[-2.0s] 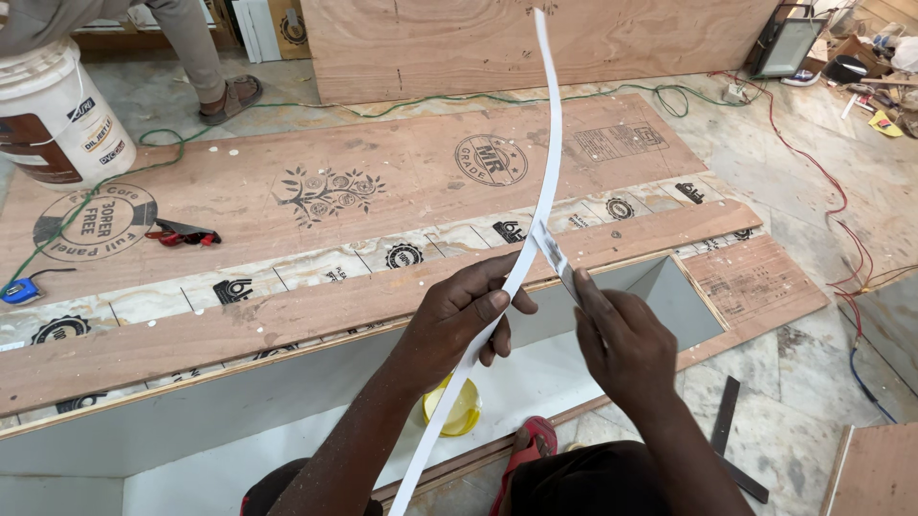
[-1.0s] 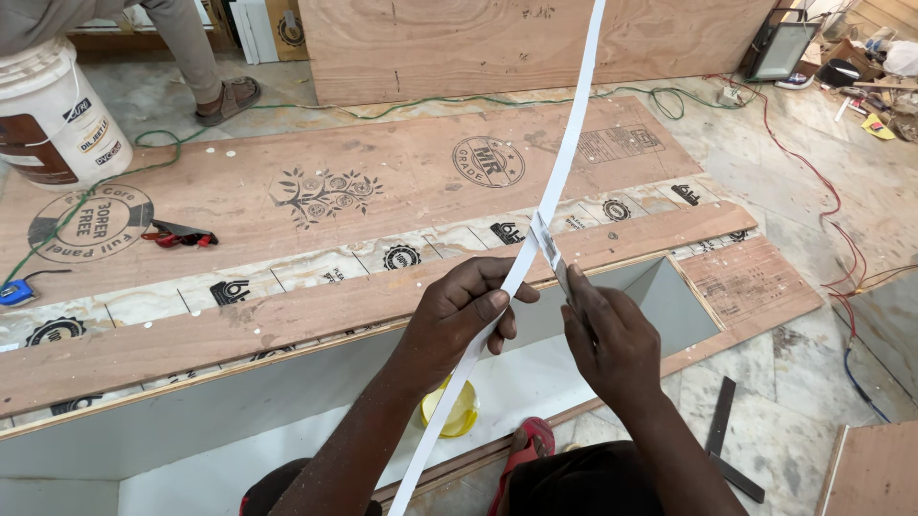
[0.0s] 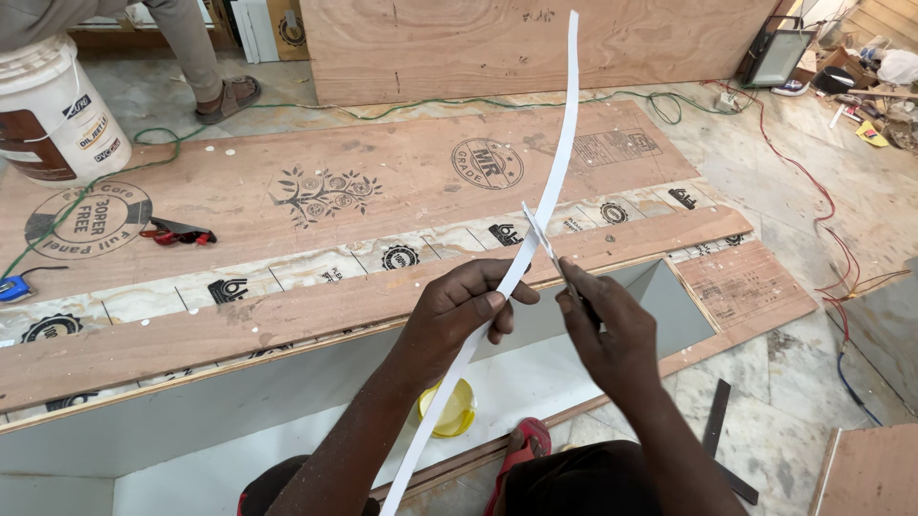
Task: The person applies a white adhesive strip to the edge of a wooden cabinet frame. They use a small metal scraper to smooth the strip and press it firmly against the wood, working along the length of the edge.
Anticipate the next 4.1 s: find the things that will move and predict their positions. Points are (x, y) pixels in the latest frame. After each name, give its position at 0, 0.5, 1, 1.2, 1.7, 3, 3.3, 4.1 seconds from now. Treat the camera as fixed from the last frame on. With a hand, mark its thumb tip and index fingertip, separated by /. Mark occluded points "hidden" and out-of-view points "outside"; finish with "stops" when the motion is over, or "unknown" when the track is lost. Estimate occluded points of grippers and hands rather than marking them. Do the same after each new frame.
thin metal scraper blade: (552, 255) (585, 259) (555, 262) (549, 256) (580, 240) (560, 259) (549, 254) (564, 265)
right hand: (560, 299)/(564, 259) (603, 304)/(606, 266) (572, 304)/(572, 263) (560, 298)/(565, 261) (598, 287)/(598, 247) (582, 303)/(578, 261) (562, 300)/(567, 259) (583, 311)/(580, 269)

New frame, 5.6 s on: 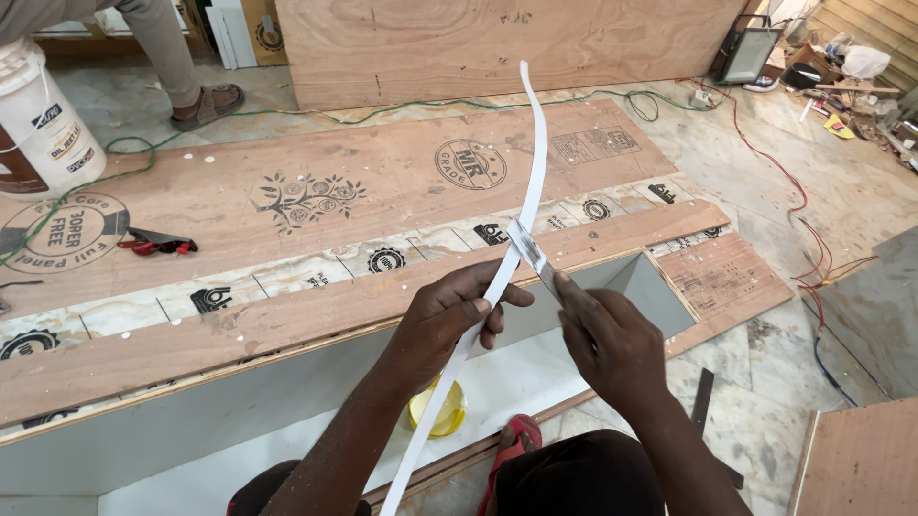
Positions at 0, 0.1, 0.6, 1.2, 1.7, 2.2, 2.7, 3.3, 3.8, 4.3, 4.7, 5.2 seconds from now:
long white edge-banding strip: (499, 282) (494, 283) (500, 285) (500, 286) (563, 324) (548, 373) (522, 420) (531, 432) (529, 425) stops
thin metal scraper blade: (544, 268) (549, 285) (557, 256) (573, 288) (764, 340) (702, 357) (621, 371) (596, 388) (572, 410) (625, 367) (609, 385) (597, 374)
left hand: (486, 300)/(514, 273) (483, 296)/(507, 265) (488, 299)/(507, 262) (491, 297)/(511, 266) (564, 324)/(582, 300) (537, 385)/(551, 370) (493, 443)/(511, 430) (520, 447)/(536, 426) (519, 433)/(538, 417) (511, 440)/(529, 414) (514, 438)/(531, 409) (521, 434)/(540, 418)
right hand: (562, 315)/(560, 274) (577, 328)/(565, 289) (585, 299)/(573, 259) (604, 331)/(602, 297) (734, 376)/(753, 354) (689, 392)/(696, 370) (624, 404)/(627, 378) (597, 430)/(603, 393) (573, 470)/(580, 421) (651, 400)/(648, 376) (659, 399)/(627, 383) (603, 418)/(604, 382)

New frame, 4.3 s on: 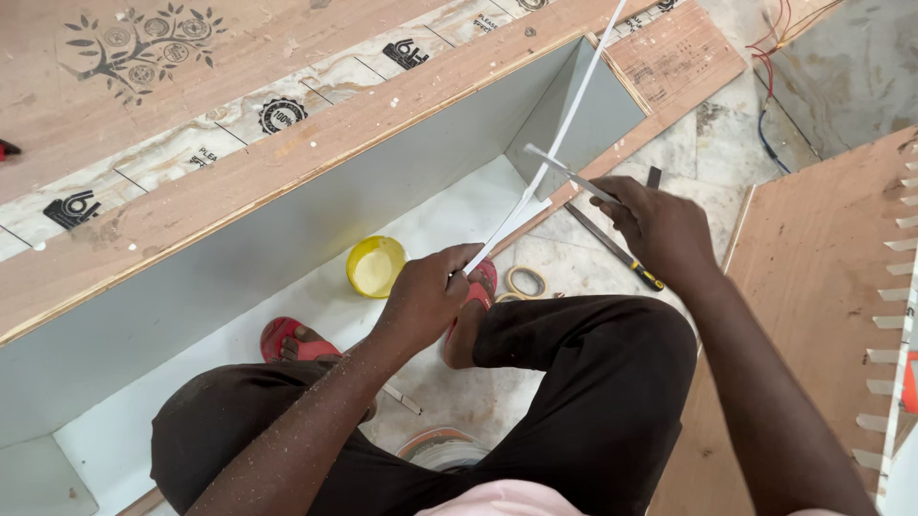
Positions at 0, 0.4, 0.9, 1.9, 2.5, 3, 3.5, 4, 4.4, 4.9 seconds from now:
thin metal scraper blade: (577, 178) (560, 200) (547, 191) (509, 249) (525, 224) (516, 230) (545, 223) (542, 206) (520, 254) (512, 231)
right hand: (605, 209)/(601, 183) (613, 207)/(580, 195) (555, 236)/(554, 198) (520, 301)/(522, 260) (553, 269)/(541, 230) (528, 281)/(529, 239) (561, 269)/(559, 235) (554, 253)/(552, 219) (545, 299)/(541, 260) (546, 272)/(533, 241)

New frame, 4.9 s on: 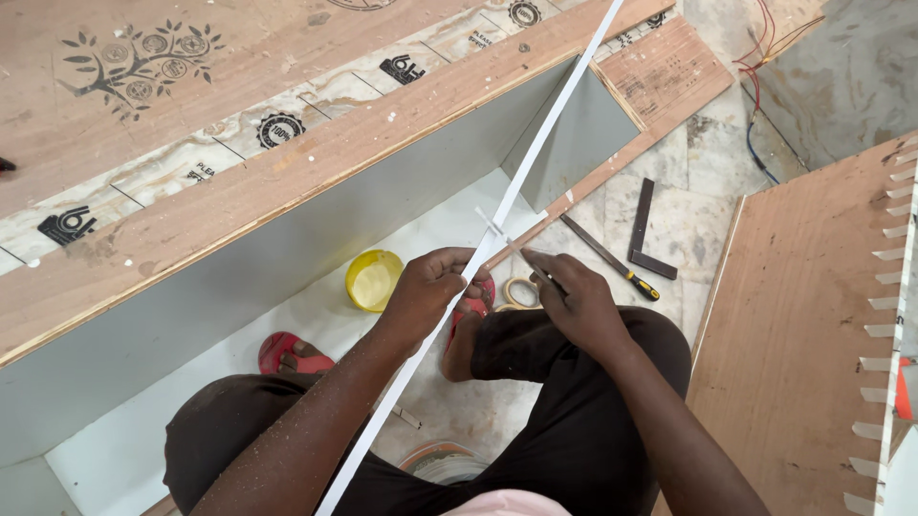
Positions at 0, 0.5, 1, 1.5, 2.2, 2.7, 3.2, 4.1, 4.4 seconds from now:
long white edge-banding strip: (476, 261) (474, 264) (470, 265) (458, 268) (457, 267) (446, 271) (445, 267) (411, 243) (409, 252)
thin metal scraper blade: (509, 241) (519, 226) (511, 277) (517, 238) (499, 253) (519, 247) (493, 262) hidden hidden
left hand: (464, 280)/(485, 260) (463, 288)/(477, 281) (460, 282)/(479, 268) (428, 319)/(446, 285) (429, 311)/(451, 277) (425, 304)/(445, 270) (425, 297)/(443, 273) (399, 247)/(416, 217) (402, 244)/(426, 218)
right hand: (543, 281)/(530, 250) (524, 277)/(529, 241) (534, 328)/(528, 291) (535, 281)/(532, 247) (512, 299)/(509, 266) (537, 289)/(535, 258) (509, 302)/(503, 266) (423, 284)/(415, 277) (379, 265)/(373, 266)

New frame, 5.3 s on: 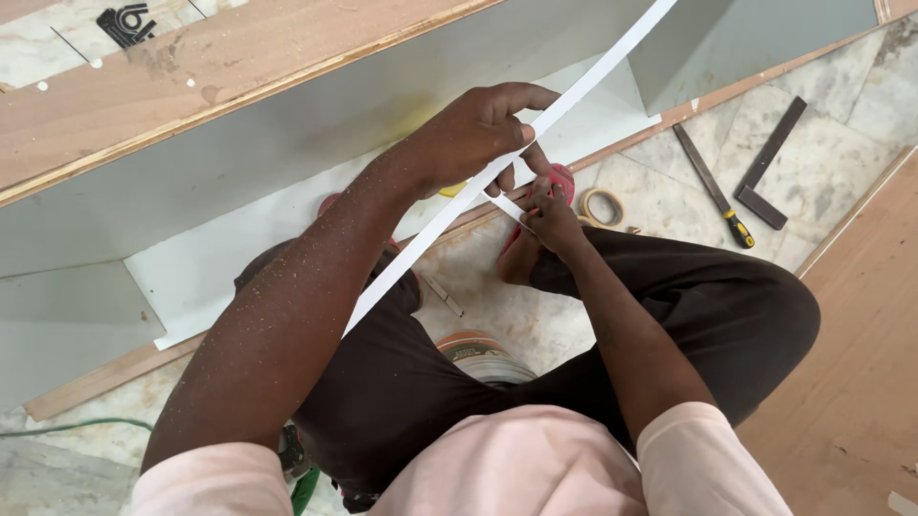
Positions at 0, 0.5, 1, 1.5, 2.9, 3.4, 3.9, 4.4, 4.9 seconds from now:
long white edge-banding strip: (516, 148) (523, 143) (526, 145) (529, 142) (525, 145) (526, 143) (528, 141) (536, 141) (536, 139)
thin metal scraper blade: (508, 206) (516, 196) (524, 190) (531, 184) (517, 200) (548, 178) (518, 202) hidden hidden
left hand: (534, 129)/(561, 104) (536, 129)/(562, 105) (540, 132)/(565, 107) (541, 128)/(568, 103) (538, 125)/(565, 99) (542, 123)/(568, 102) (541, 125)/(566, 97) (543, 129)/(571, 96) (543, 126)/(579, 93)
right hand: (521, 217)/(525, 209) (512, 207)/(524, 196) (527, 195)/(513, 180) (554, 208)/(546, 197) (527, 205)/(529, 199) (558, 187)/(563, 185) (528, 211)/(530, 200) (523, 191)/(535, 148) (528, 171)/(526, 161)

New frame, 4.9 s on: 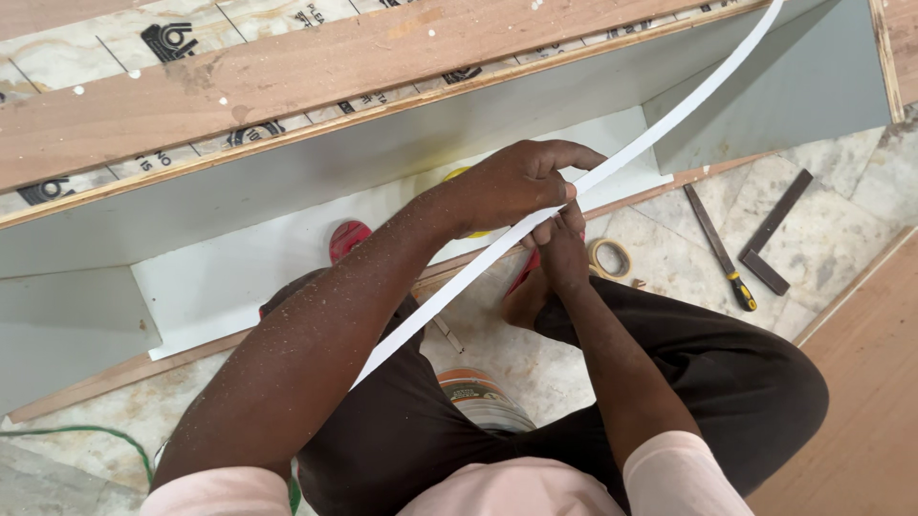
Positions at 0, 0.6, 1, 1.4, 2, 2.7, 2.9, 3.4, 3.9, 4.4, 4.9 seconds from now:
long white edge-banding strip: (562, 201) (565, 200) (562, 198) (562, 196) (567, 196) (563, 197) (559, 200) (570, 199) (580, 181) (543, 147) (551, 207)
thin metal scraper blade: hidden hidden (507, 249) (528, 247) (512, 239) (543, 252) (569, 263) (608, 230) (732, 257) (687, 250) (706, 176)
left hand: (571, 191)/(605, 161) (568, 192)/(604, 163) (565, 191)/(603, 159) (571, 182)/(601, 157) (575, 185)/(608, 159) (571, 187)/(607, 156) (567, 188)/(598, 162) (579, 193)/(603, 175) (540, 210)/(544, 194) (463, 248)/(479, 226) (551, 205)/(558, 192)
right hand: (543, 219)/(541, 209) (548, 243)/(552, 236) (505, 253)/(517, 251) (533, 262)/(542, 264) (518, 246)/(523, 237) (554, 260)/(558, 259) (569, 257)/(574, 255) (588, 244)/(590, 250) (719, 273)/(726, 271) (676, 261)/(681, 261) (669, 221)/(667, 220)

